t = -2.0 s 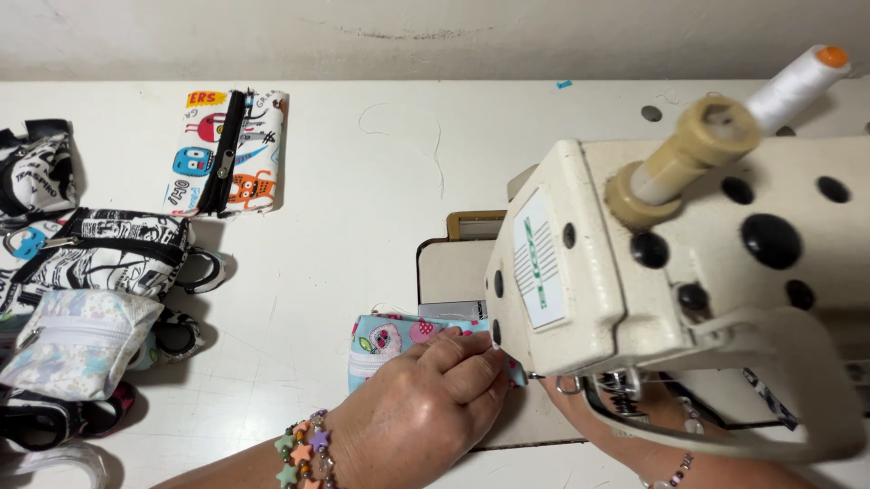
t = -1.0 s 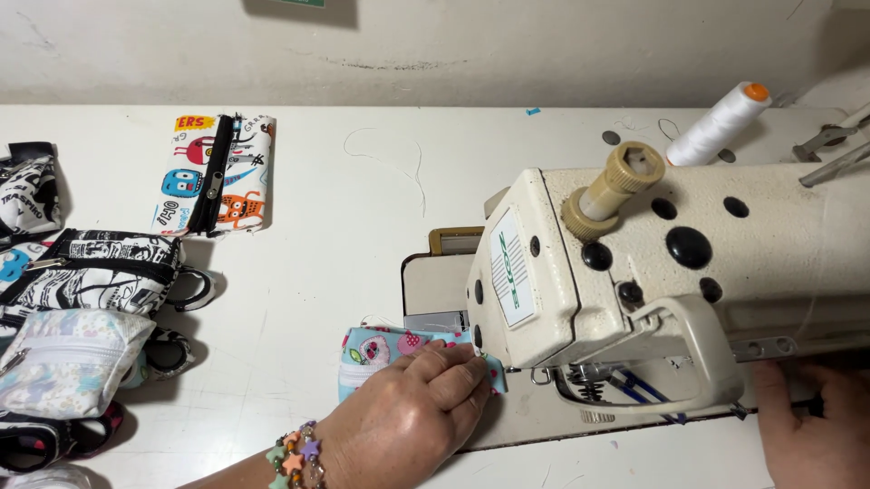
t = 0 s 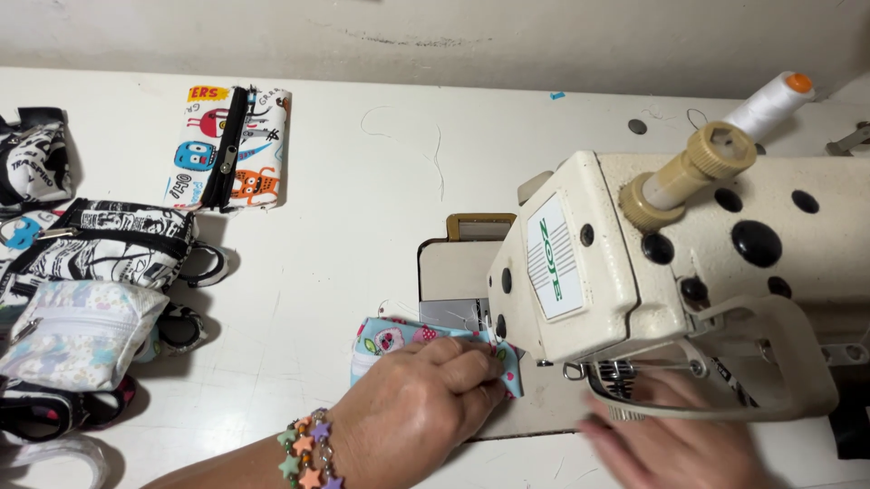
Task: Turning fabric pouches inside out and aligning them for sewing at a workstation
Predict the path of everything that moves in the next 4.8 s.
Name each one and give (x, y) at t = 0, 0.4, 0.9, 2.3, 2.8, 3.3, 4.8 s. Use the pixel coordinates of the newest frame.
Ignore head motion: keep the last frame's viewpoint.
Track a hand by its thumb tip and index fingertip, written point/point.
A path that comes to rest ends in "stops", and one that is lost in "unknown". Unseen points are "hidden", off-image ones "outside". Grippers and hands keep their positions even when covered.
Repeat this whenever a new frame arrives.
light blue strawberry-print zipper pouch: (421, 349) (417, 348) (416, 348) (417, 342) (418, 327) (415, 315) (418, 300)
left hand: (497, 400)/(494, 387) (501, 379)/(493, 385) (510, 387)/(506, 377) (495, 394)/(485, 385) (483, 376)/(483, 368) (481, 361)/(484, 353) (464, 343)/(469, 342)
right hand: (596, 437)/(604, 410) (525, 400)/(513, 369) (534, 401)/(515, 389) (529, 409)/(508, 375) (527, 402)/(507, 362) (518, 394)/(501, 344) (516, 385)/(561, 387)

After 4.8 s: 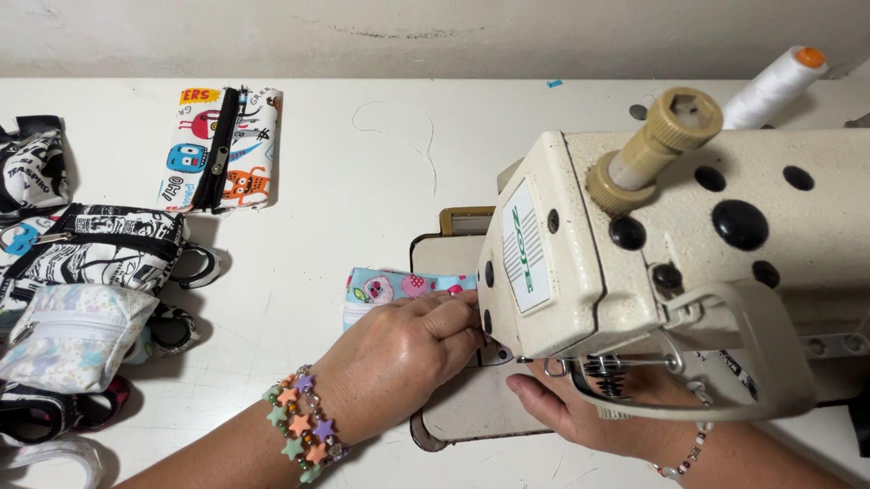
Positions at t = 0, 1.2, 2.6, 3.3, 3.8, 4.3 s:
light blue strawberry-print zipper pouch: (411, 296) (413, 294) (386, 280) (411, 284) (424, 289) (424, 288)
left hand: (458, 340)/(464, 339) (458, 339)/(467, 335) (447, 348)/(440, 350) (455, 332)/(460, 332) (473, 341)/(480, 338) (470, 336)/(471, 334)
right hand: (513, 381)/(560, 383) (515, 370)/(534, 357) (586, 385)/(582, 366) (862, 368)/outside (863, 367)/outside (845, 387)/outside

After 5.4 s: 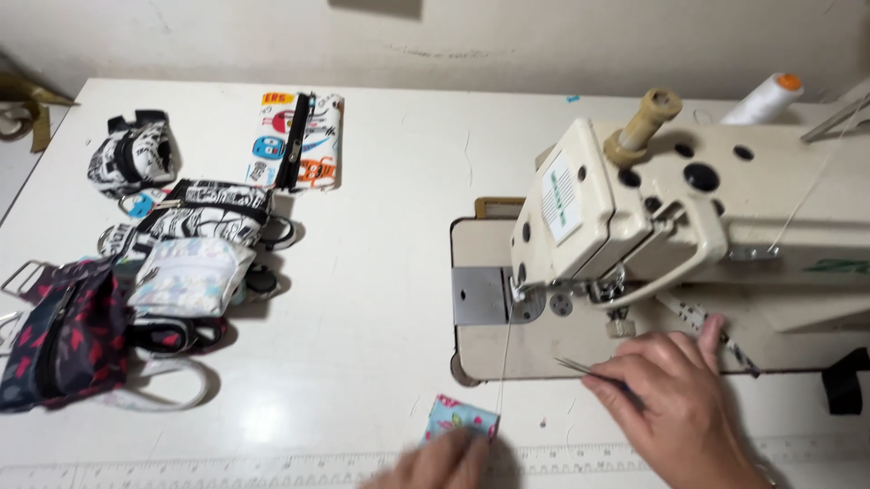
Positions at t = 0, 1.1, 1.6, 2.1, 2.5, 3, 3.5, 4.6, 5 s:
light blue strawberry-print zipper pouch: hidden outside (523, 478) (523, 443) (517, 372) (511, 369) (532, 401) (544, 405) (563, 432)
blue-handled thread snips: (601, 379) (495, 444) (570, 401) (570, 377) (498, 408) (487, 407) (664, 349) (694, 349) (694, 349)
right hand: (588, 395)/(604, 377) (507, 447)/(498, 415) (527, 404)/(535, 419) (534, 374)/(541, 374) (494, 422)/(515, 384) (489, 414)/(503, 386) (640, 354)/(667, 331) unknown

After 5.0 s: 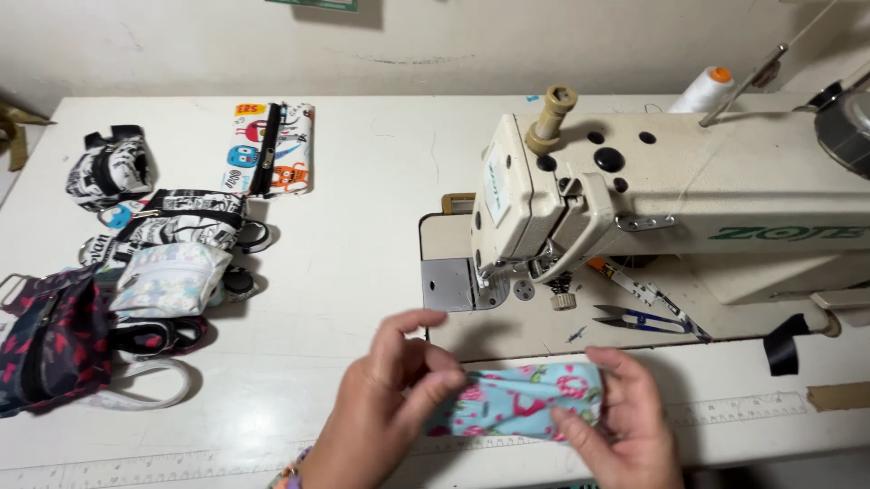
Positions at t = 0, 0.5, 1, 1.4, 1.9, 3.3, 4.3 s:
light blue strawberry-print zipper pouch: (517, 399) (513, 390) (527, 411) (537, 414) (536, 412) (486, 419) (374, 375)
left hand: (453, 376)/(445, 328) (447, 374)/(465, 359) (458, 385)/(477, 362) (461, 382)/(471, 350) (475, 405)/(476, 392) (446, 378)/(459, 383) (269, 339)/(286, 337)
right hand: (558, 422)/(587, 359) (547, 447)/(572, 346) (774, 396)/(795, 387) (581, 436)/(591, 375) (576, 420)/(582, 375) (519, 411)/(521, 401) unknown

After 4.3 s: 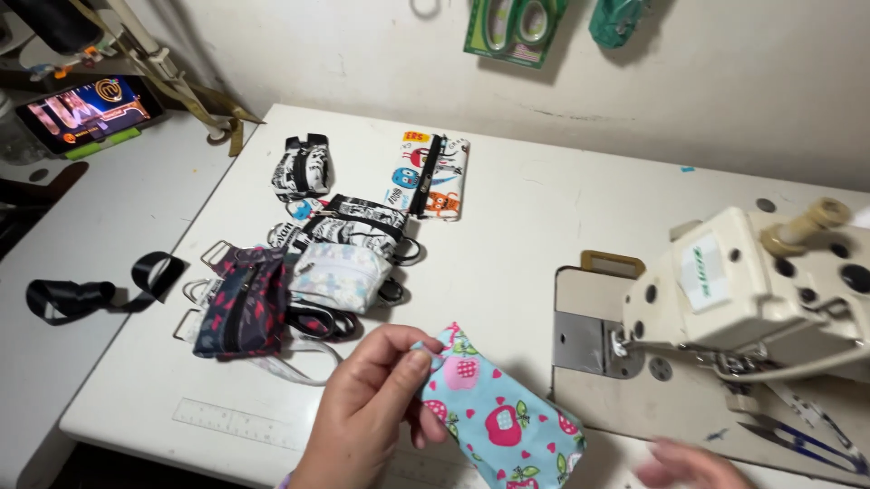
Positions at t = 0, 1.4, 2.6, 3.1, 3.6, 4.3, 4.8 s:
light blue strawberry-print zipper pouch: (500, 414) (331, 273) stops
white monster-print pouch with black zipper: (428, 175) (466, 242) (596, 477) (591, 476) (566, 464) (553, 453) (551, 442)
left hand: (426, 356)/(437, 358) (445, 377)/(441, 373) (539, 456)/(546, 420) (498, 479)/(495, 415) outside/(528, 480) outside (522, 483)/(522, 446)

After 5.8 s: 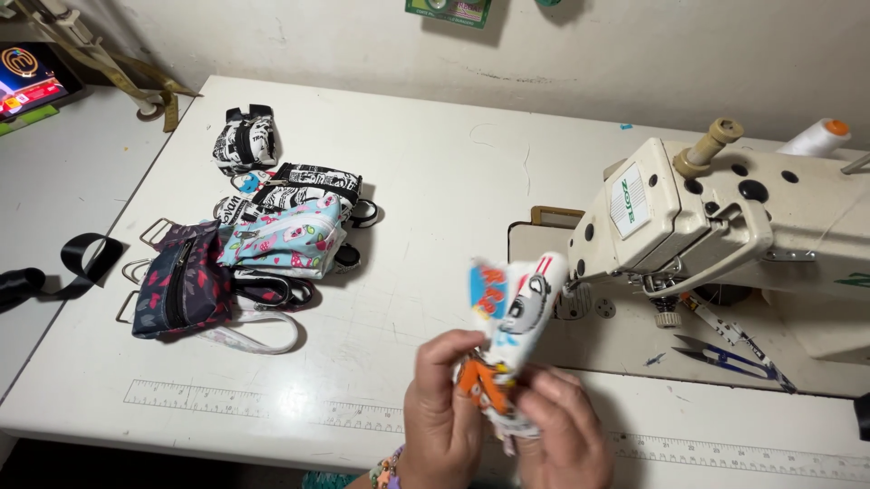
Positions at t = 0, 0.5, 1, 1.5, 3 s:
white monster-print pouch with black zipper: (506, 346) (511, 378) (509, 392) (514, 386) (543, 401)
left hand: (466, 373)/(481, 343) (484, 366)/(508, 337) (496, 384)/(480, 413) (500, 407)/(496, 413) (515, 408)/(534, 406)
right hand: (507, 416)/(514, 388) (524, 406)/(514, 396) (525, 421)/(530, 398) (540, 412)/(535, 392) (583, 355)/(559, 359)

